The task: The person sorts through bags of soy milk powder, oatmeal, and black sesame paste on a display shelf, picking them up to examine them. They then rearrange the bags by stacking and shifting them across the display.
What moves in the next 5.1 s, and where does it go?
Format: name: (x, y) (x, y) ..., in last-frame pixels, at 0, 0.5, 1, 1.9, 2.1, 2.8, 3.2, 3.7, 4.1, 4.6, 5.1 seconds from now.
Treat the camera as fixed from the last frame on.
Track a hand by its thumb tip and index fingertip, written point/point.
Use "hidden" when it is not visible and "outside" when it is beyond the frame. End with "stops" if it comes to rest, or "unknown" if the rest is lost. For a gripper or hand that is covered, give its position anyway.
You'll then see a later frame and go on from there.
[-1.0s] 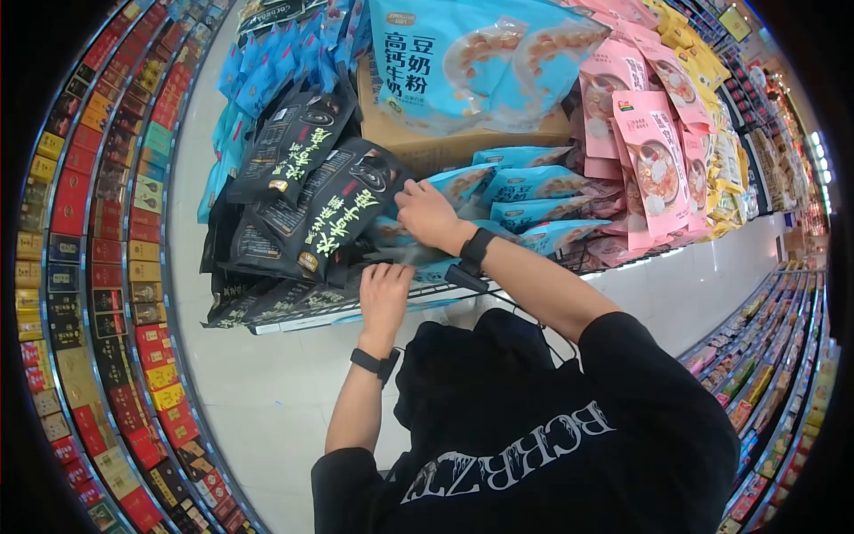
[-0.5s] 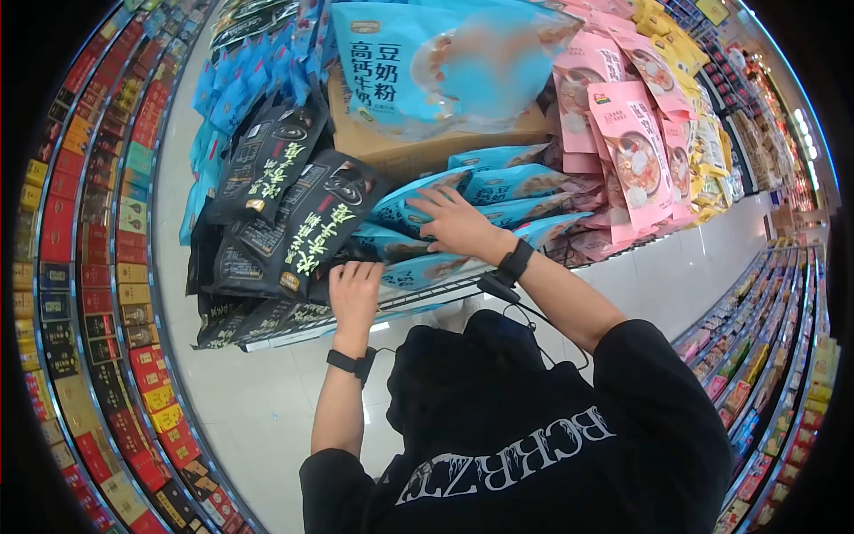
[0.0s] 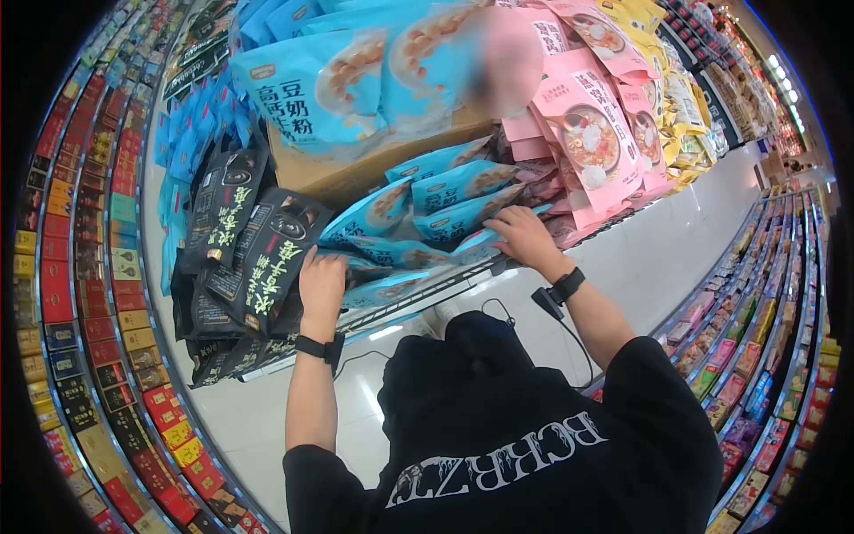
blue soy milk powder bag: (370, 215) (370, 215) (370, 215) (370, 215) (370, 215) (370, 215) (360, 212) (354, 215) (344, 213) (349, 206) (349, 206)
blue soy milk powder bag: (398, 252) (398, 252) (395, 244) (373, 243) (373, 242) (368, 232) (346, 227) (346, 227) (346, 227) (358, 236) (339, 242)
blue soy milk powder bag: (358, 268) (378, 264) (365, 263) (354, 259) stops
blue soy milk powder bag: (491, 236) (503, 234) (519, 229) stops
left hand: (343, 268)/(343, 264) (362, 265)/(356, 266) (368, 278)/(366, 260) (352, 259)/(354, 243) (341, 237)/(345, 225) (342, 239)/(341, 236) (320, 242)/(320, 233) (349, 267)/(345, 238) (280, 271)/(278, 254) (256, 295)/(256, 276) (365, 294)/(361, 254)
right hand: (495, 244)/(491, 229) (505, 233)/(504, 226) (446, 237)/(440, 237) (389, 226)/(378, 225) (408, 227)/(395, 225) (399, 220)/(394, 215) (366, 194)/(370, 192) (353, 202)/(351, 203) (353, 213)/(352, 200) (378, 222)/(383, 224) (355, 233)/(352, 228)

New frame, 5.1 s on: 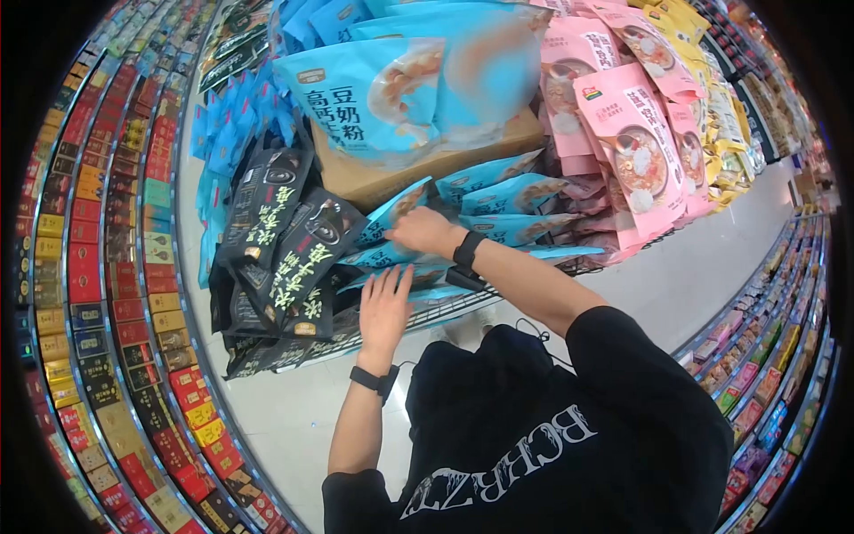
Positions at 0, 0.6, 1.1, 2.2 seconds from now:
blue soy milk powder bag: (387, 251) (403, 243) stops
blue soy milk powder bag: (400, 276) (393, 274) (383, 275) (383, 275)
blue soy milk powder bag: (558, 252) (530, 259) (511, 267) (511, 267)
left hand: (411, 304)/(410, 266) (435, 293)/(433, 284) (471, 262)/(469, 243) (463, 213)/(463, 213)
right hand: (403, 241)/(399, 236) (543, 267)/(536, 262) (532, 242)/(534, 228) (530, 187)/(525, 187)

